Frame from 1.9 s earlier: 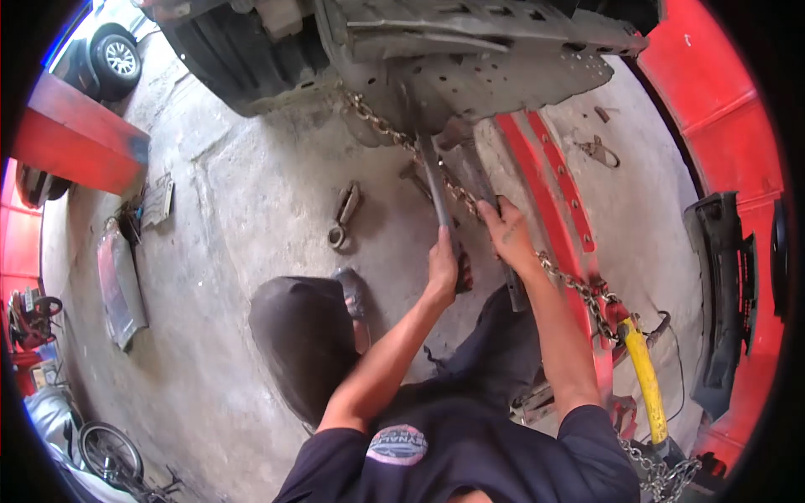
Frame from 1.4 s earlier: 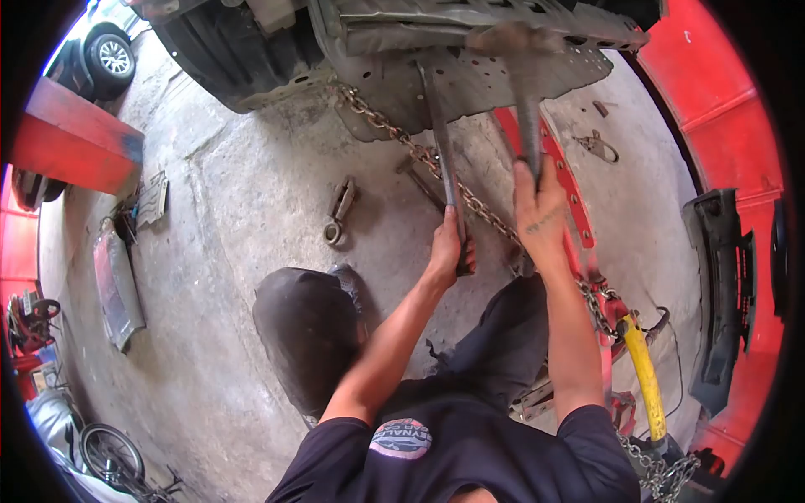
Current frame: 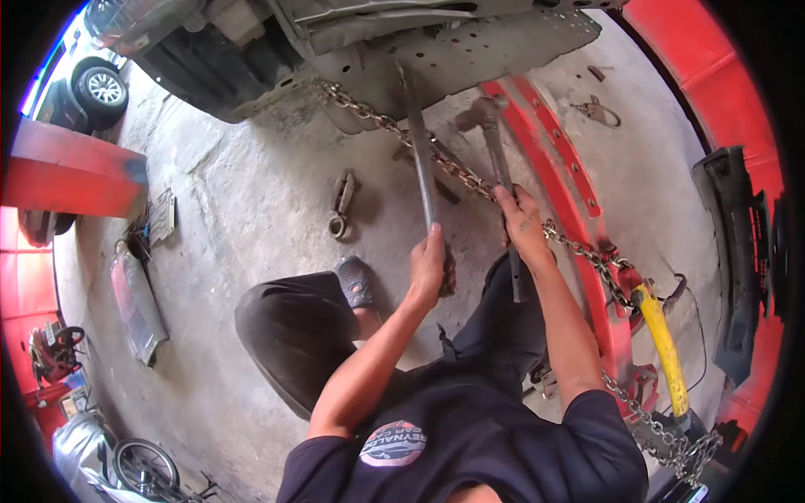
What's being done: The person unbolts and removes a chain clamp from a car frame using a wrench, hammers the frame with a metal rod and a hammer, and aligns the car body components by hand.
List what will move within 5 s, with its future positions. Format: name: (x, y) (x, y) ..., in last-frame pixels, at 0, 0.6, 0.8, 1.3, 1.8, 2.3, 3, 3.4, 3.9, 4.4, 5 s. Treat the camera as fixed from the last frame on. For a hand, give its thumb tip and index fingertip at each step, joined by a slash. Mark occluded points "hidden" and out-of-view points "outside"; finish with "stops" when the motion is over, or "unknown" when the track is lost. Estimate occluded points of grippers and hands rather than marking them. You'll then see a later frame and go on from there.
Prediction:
ball-peen hammer with metal handle: (501, 174) (491, 201) (484, 205) (483, 201) (477, 209) (444, 258) (430, 243) stops
long steel pry rod: (423, 163) (372, 248) (391, 216) (401, 210) stops
steel chain with hook: (478, 185) (478, 185) (478, 185) (478, 185) (478, 185) (463, 178) (446, 167) (440, 136) (436, 124) (431, 138) (447, 135)
left hand: (432, 224)/(444, 254) (401, 302)/(401, 313) (410, 273)/(396, 278) (334, 126)/(323, 128) (312, 67)/(311, 68) (311, 76)/(315, 74) (318, 82)/(317, 84) (306, 65)/(306, 66) (276, 65)/(284, 67) (316, 79)/(321, 83) (303, 101)/(305, 99)
right hand: (498, 190)/(498, 203) (481, 205)/(484, 212) (473, 212)/(479, 219) (476, 213)/(480, 216) (476, 263)/(492, 235) (444, 279)/(449, 273) (435, 173)/(448, 168) (432, 143)/(445, 139) (435, 136)/(444, 134) (430, 147)/(430, 141) (446, 159)/(451, 149)

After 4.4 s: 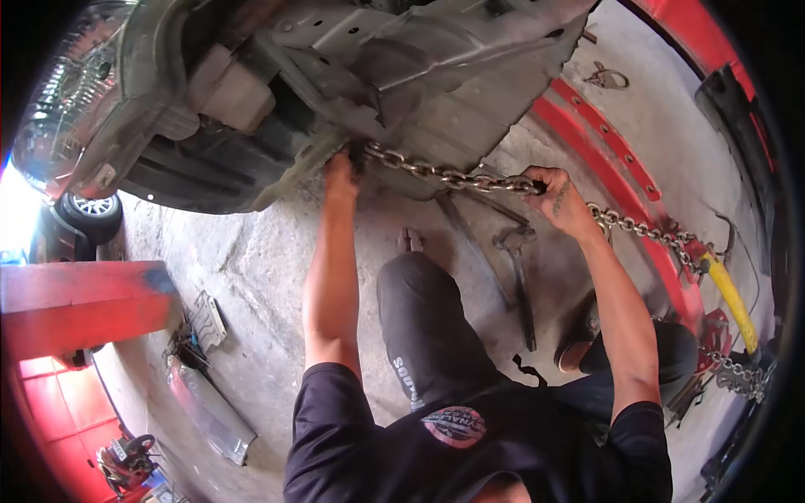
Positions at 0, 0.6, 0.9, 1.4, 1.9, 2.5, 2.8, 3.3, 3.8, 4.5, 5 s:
ball-peen hammer with metal handle: (519, 277) (519, 277) (519, 277) (519, 277) (528, 261) (552, 140) (576, 126) (571, 139) (556, 138) (544, 137) (553, 149)
steel chain with hook: (518, 185) (558, 195) (619, 232) (605, 253) stops
left hand: (342, 138)/(347, 140) (361, 180)/(356, 173) (538, 229)/(534, 224) (453, 201)/(460, 180) (419, 159)/(438, 145) (432, 155)/(442, 137) (417, 149)/(437, 128) (421, 153)/(436, 130) (417, 154)/(436, 133) (428, 164)/(432, 131) (414, 159)/(434, 140)
right hand: (527, 199)/(524, 192) (550, 210)/(548, 196) (626, 239)/(627, 229) (562, 283)/(570, 271) (528, 296)/(536, 287) (551, 150)/(561, 159) (562, 143)/(566, 158) (561, 167)/(560, 180) (555, 169)/(561, 181) (542, 170)/(552, 179) (551, 176)/(556, 186)

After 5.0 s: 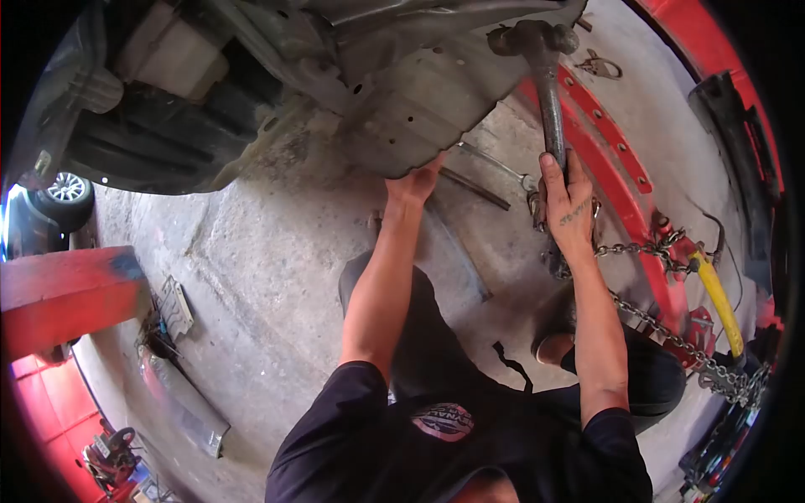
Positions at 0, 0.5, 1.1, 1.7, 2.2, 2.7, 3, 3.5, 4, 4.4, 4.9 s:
ball-peen hammer with metal handle: (551, 126) (546, 146) (527, 128) (533, 210) (454, 241) (530, 212) (545, 179) (573, 127) (563, 129) (564, 150) (533, 219)
left hand: (388, 132)/(411, 112) (373, 134)/(396, 111) (370, 132)/(392, 105) (362, 140)/(377, 119) (328, 158)/(336, 147) (356, 136)/(371, 116) (347, 138)/(363, 113) (352, 134)/(367, 110) (352, 140)/(364, 113) (358, 136)/(372, 114) (353, 138)/(369, 119)
right hand: (544, 157)/(548, 169) (546, 188)/(551, 196) (528, 158)/(536, 171) (531, 222)/(524, 223) (449, 214)/(438, 228) (515, 239)/(517, 218) (541, 216)/(539, 207) (565, 168)/(574, 152) (557, 171)/(563, 156) (556, 193)/(558, 181) (527, 239)/(530, 230)

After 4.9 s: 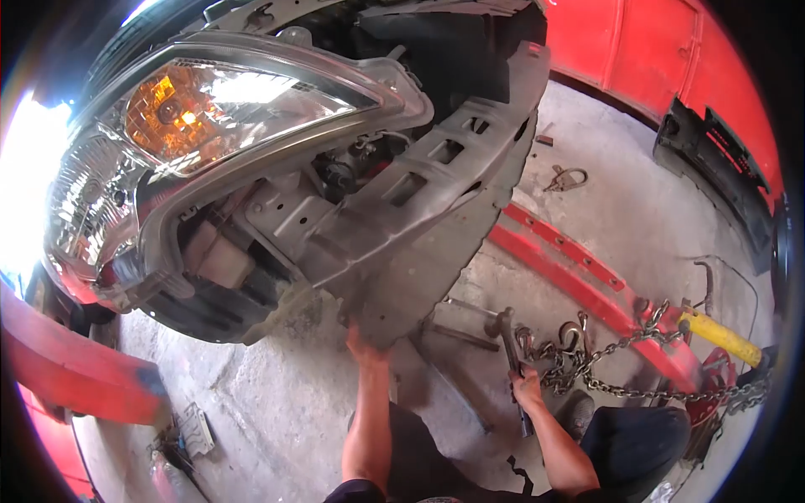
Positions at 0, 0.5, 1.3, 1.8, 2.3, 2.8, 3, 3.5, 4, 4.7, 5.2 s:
ball-peen hammer with metal handle: (512, 356) (517, 360) (513, 364) (510, 365) (510, 363) (511, 367) (515, 372) (630, 179) hidden hidden hidden
left hand: (352, 316)/(363, 298) (355, 315)/(365, 299) (357, 315)/(366, 299) (356, 314)/(363, 299) (354, 318)/(364, 302) (368, 334)/(366, 327) (410, 381)/(409, 384) (119, 61)/(120, 67) (107, 77)/(111, 79) (100, 69)/(107, 72) (91, 74)/(101, 77)
right hand: (512, 373)/(515, 364) (517, 368)/(518, 368) (508, 380)/(515, 371) (505, 397)/(519, 374) (506, 397)/(520, 373) (509, 400)/(517, 382) (515, 387)/(521, 381) (584, 60)/(572, 73) outside outside outside

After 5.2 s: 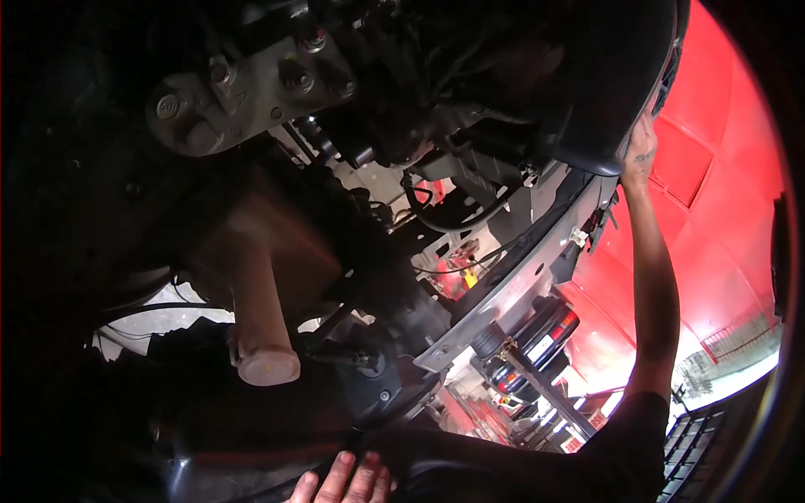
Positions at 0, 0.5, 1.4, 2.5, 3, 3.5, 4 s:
left hand: (387, 483)/(381, 468) (387, 482)/(378, 467) (370, 454)/(364, 440) (382, 443)/(365, 422) (367, 444)/(358, 420) (375, 443)/(370, 417) (365, 442)/(358, 416)

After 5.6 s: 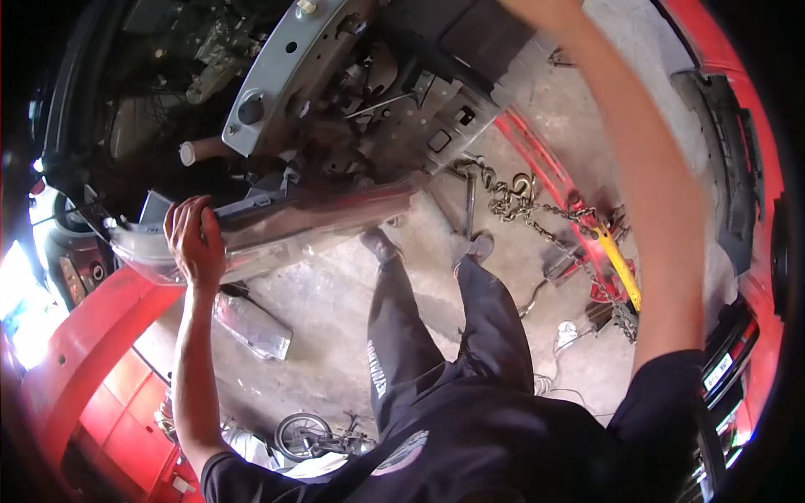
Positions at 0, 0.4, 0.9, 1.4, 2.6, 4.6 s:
right hand: outside (488, 315)/(488, 306) (499, 6)/outside outside outside unknown

